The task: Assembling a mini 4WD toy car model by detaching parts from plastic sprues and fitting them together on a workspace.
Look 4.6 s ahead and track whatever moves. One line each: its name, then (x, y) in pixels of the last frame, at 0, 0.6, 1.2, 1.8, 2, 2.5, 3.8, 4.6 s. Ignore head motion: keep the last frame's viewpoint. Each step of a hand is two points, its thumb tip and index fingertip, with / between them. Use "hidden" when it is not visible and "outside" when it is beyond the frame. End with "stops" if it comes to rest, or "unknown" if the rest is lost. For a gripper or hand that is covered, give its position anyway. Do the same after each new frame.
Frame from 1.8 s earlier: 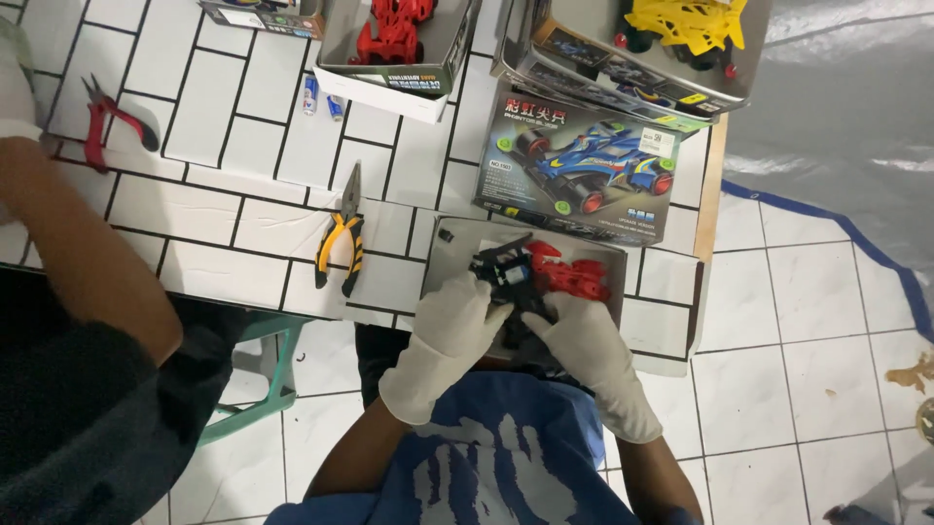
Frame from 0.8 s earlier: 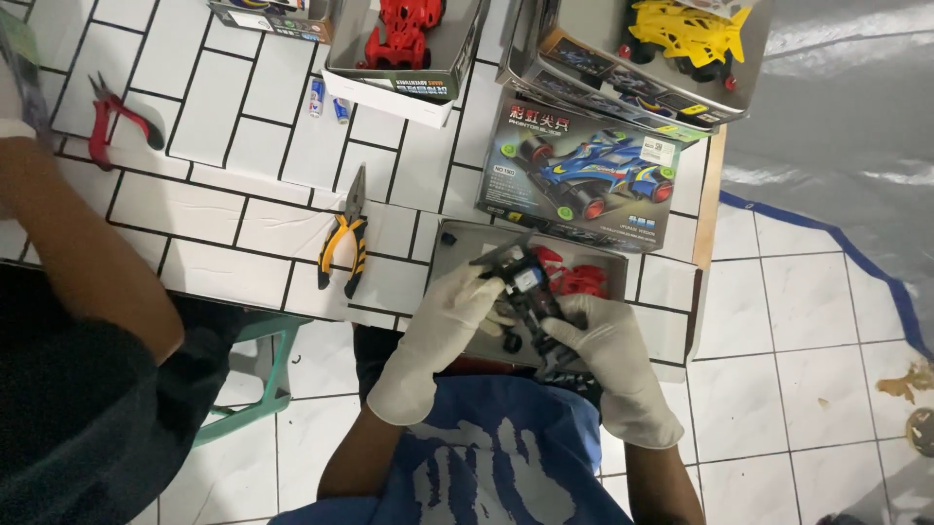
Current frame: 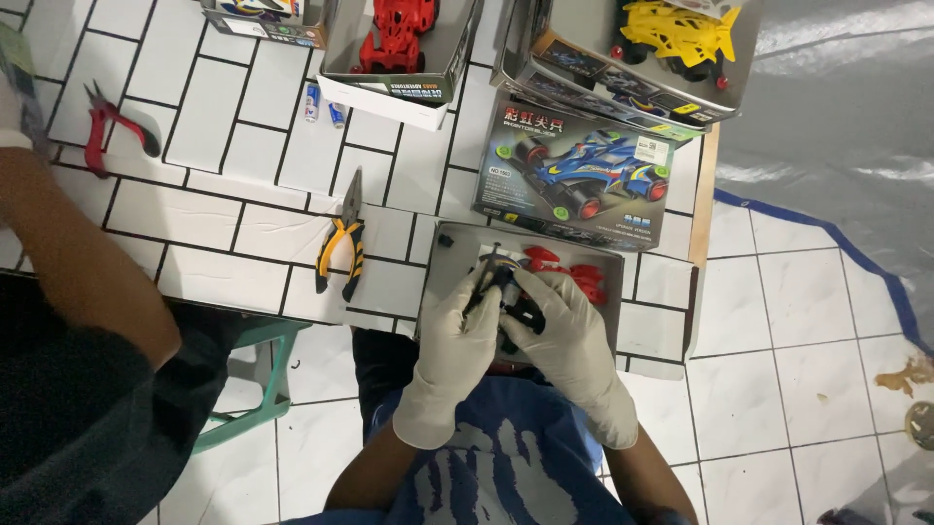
black toy car chassis: (508, 296) (504, 300) (486, 304) (505, 330) (504, 337) (498, 331) (499, 351) (511, 346)
left hand: (498, 293)/(491, 267) (491, 300)/(479, 286) (444, 269)/(449, 269) (492, 305)/(498, 298) (489, 305)/(490, 298) (477, 303)/(480, 296) (501, 302)/(485, 321) (501, 313)/(492, 320)
right hand: (503, 315)/(517, 272) (513, 326)/(518, 286) (549, 318)/(536, 301) (499, 329)/(501, 307) (498, 325)/(501, 316) (549, 328)/(551, 303) (507, 328)/(519, 340) (536, 323)/(531, 325)

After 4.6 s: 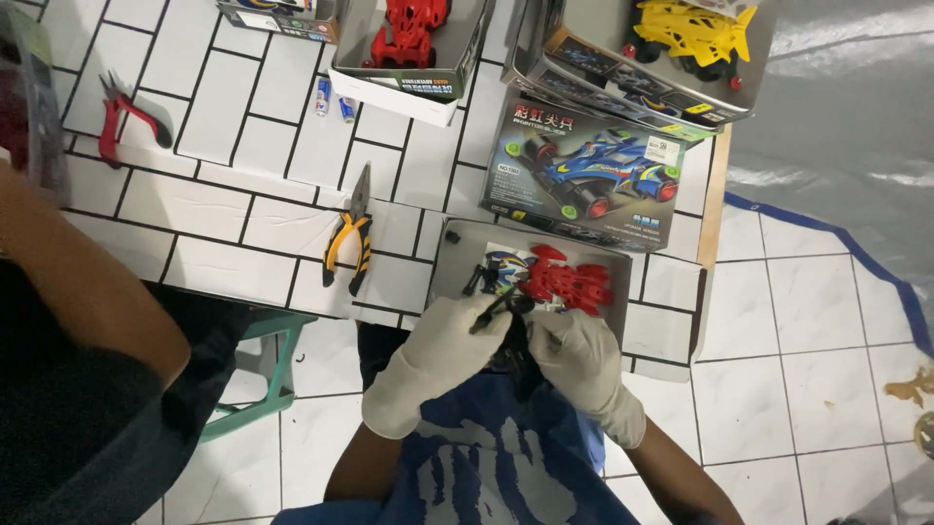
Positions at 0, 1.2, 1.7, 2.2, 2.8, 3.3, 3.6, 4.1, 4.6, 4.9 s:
black toy car chassis: (518, 343) (518, 290) (523, 301) (508, 290) (515, 271) (530, 277) (530, 277) (530, 277) (530, 277) (533, 285)
small silver motor: hidden (573, 333) hidden hidden (533, 334) stops
left hand: (510, 309)/(500, 316) (476, 293)/(455, 266) (477, 306)/(474, 264) (469, 319)/(479, 281) (471, 306)/(481, 274) (530, 307)/(514, 275) (514, 299)/(511, 284) (541, 339)/(539, 317) (505, 318)/(498, 289) (478, 301)/(476, 258)
right hand: (544, 320)/(538, 322) (570, 346)/(568, 328) (530, 347)/(526, 337) (529, 320)/(528, 310) (537, 306)/(528, 298) (510, 329)/(522, 310) (526, 323)/(538, 311) (532, 338)/(544, 336) (532, 323)/(530, 320) (582, 314)/(580, 289)

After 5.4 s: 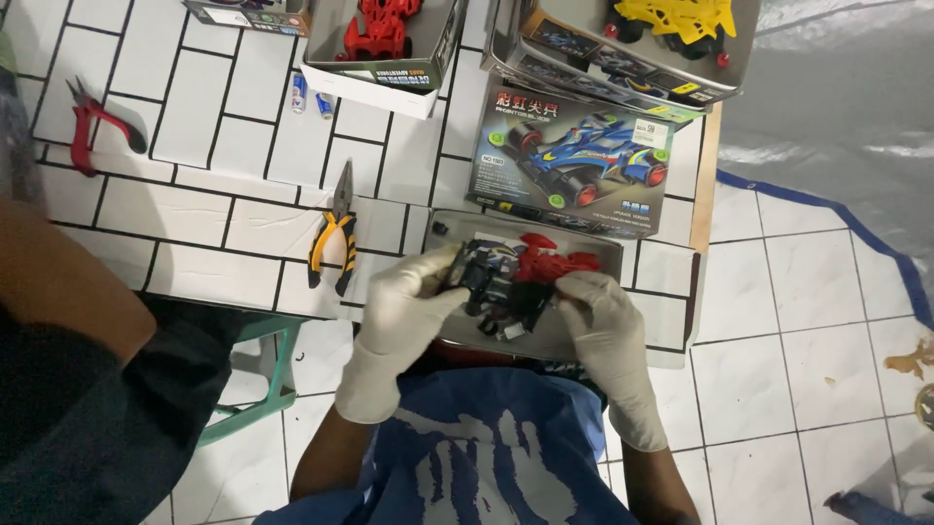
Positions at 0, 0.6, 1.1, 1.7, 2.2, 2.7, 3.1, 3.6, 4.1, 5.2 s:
black toy car chassis: (501, 286) (474, 271) (463, 274) (487, 260) stops
small silver motor: (512, 331) (512, 331) (512, 331) (512, 331) (512, 331) (512, 331) (519, 324) (528, 315) (537, 306) (546, 292)
left hand: (476, 291)/(465, 246) (419, 281)/(403, 232) (411, 280)/(393, 229) (537, 308)/(530, 291) (542, 309)/(536, 293) (491, 307)/(493, 283) (511, 323)/(500, 312) (533, 325)/(529, 306) (529, 309)/(530, 281) (351, 238)/(291, 236)
right hand: (559, 302)/(556, 285) (535, 306)/(534, 298) (528, 302)/(532, 284) (521, 314)/(530, 300) (542, 310)/(544, 314) (564, 330)/(550, 325) (555, 330)/(548, 331) (552, 318)/(548, 311) (523, 321)/(537, 297) (548, 306)/(559, 278)

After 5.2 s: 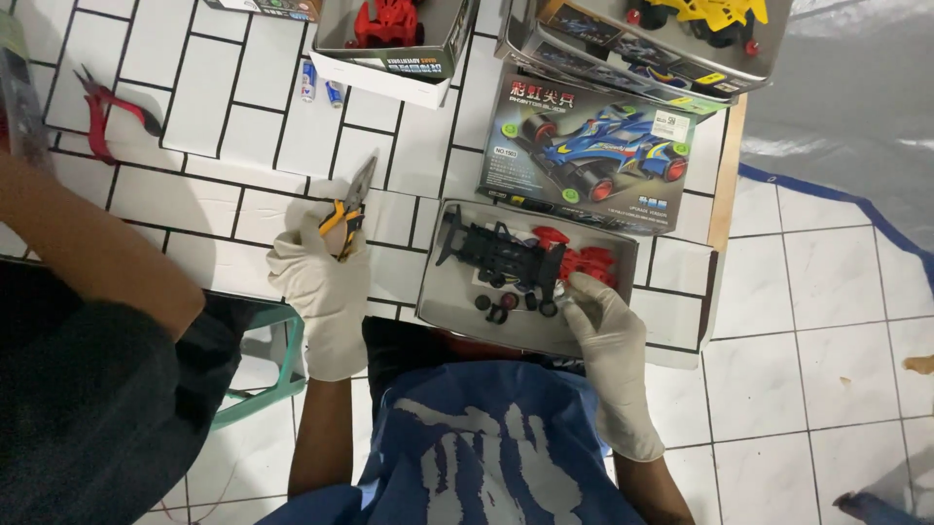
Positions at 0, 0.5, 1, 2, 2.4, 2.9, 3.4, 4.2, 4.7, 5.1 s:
yellow and black needle-nose pliers: (347, 213) (505, 300) (561, 294) (595, 332) (557, 353) (540, 376) (527, 379) (519, 347) stops
small silver motor: (563, 298) (558, 301) (532, 280) (503, 285) (504, 308) (500, 334) (489, 331) (485, 290) stops
left hand: (361, 232)/(302, 230) (482, 316)/(505, 284) (552, 325)/(552, 284) (510, 308)/(499, 262) (502, 324)/(509, 294) (492, 343)/(512, 305) (494, 339)/(498, 314) (498, 281)/(497, 272) stops
right hand: (561, 306)/(572, 277) (552, 300)/(563, 293) (597, 327)/(553, 276) (578, 362)/(582, 356) (568, 402)/(561, 352) (554, 442)/(525, 363) (545, 437)/(525, 371) (525, 403)/(488, 372) (512, 403)/(513, 380) (517, 383)/(500, 380)

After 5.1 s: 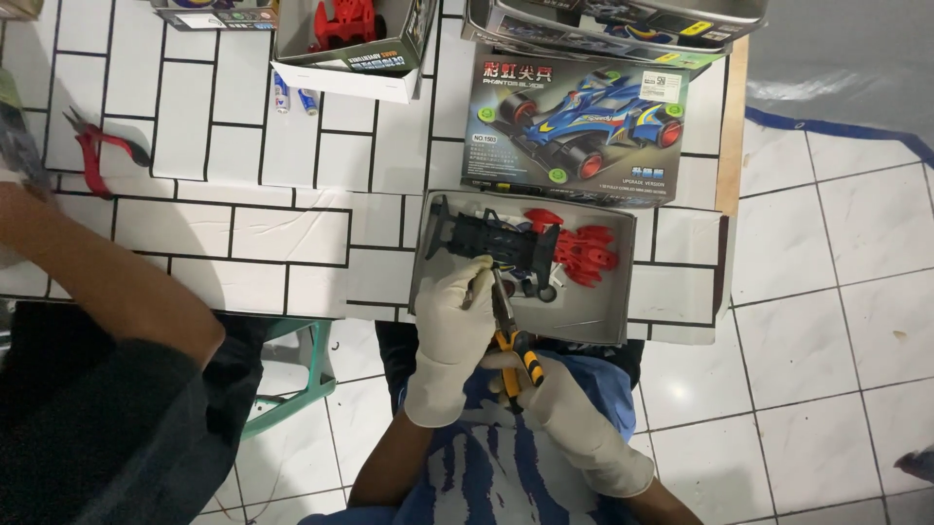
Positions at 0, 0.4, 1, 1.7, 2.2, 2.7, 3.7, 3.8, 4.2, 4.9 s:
yellow and black needle-nose pliers: (511, 338) (514, 335) (511, 338) (550, 366) (520, 292) (453, 279) (330, 257) stops
left hand: (485, 275)/(488, 265) (485, 279)/(494, 272) (490, 269)/(492, 255) (493, 291)/(499, 259) (533, 328)/(527, 298) (442, 279)/(454, 273) (320, 264)/(314, 247) (350, 264)/(333, 242) (447, 234)/(439, 179) (442, 214)/(443, 210)
right hand: (518, 375)/(502, 373) (530, 400)/(534, 343) (512, 389)/(509, 362) (551, 405)/(530, 389) (542, 334)/(533, 308) (550, 324)/(533, 307) (553, 303)/(552, 293) (563, 295)/(565, 284) (621, 264)/(634, 230) (625, 255)/(639, 227)

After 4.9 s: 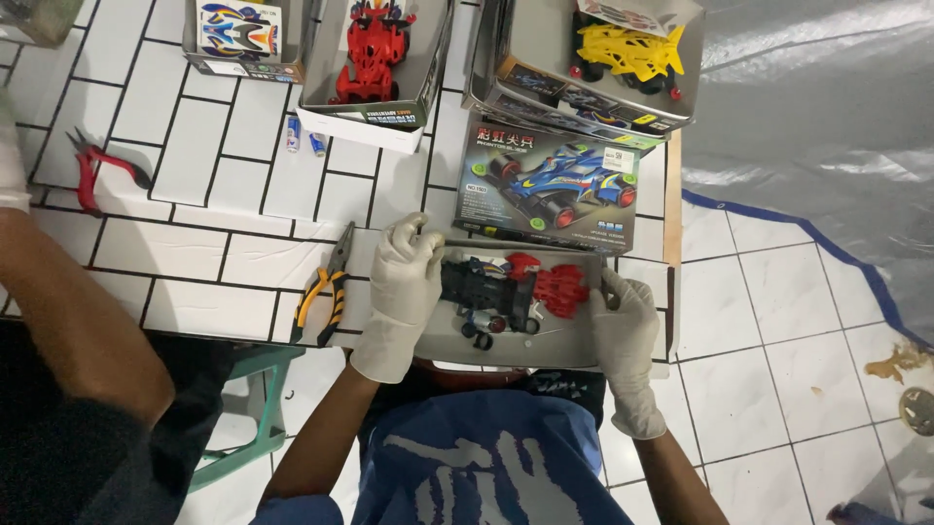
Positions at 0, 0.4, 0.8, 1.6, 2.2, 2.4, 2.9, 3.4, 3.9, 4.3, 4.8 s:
gray cardboard parts tray: (508, 305) (505, 299) (507, 299) (502, 303) (502, 303) (501, 302) (502, 301) (487, 301) (495, 305) (530, 303) (452, 327)
left hand: (435, 249)/(438, 244) (428, 235)/(427, 228) (419, 236)/(421, 228) (403, 239)/(427, 223) (429, 261)/(408, 223) (459, 342)/(401, 270) (485, 346)/(380, 309) (560, 367)/(562, 371) (552, 395)/(558, 397) (490, 409)/(490, 386) (382, 354)/(380, 334)
right hand: (593, 293)/(604, 269) (599, 282)/(601, 269) (602, 284)/(601, 272) (572, 309)/(598, 254) (579, 253)/(577, 255) (567, 256)/(577, 248) (567, 258)/(557, 242) (564, 251)/(564, 262) (583, 242)/(571, 262) (629, 248)/(594, 242) (608, 261)/(587, 287)

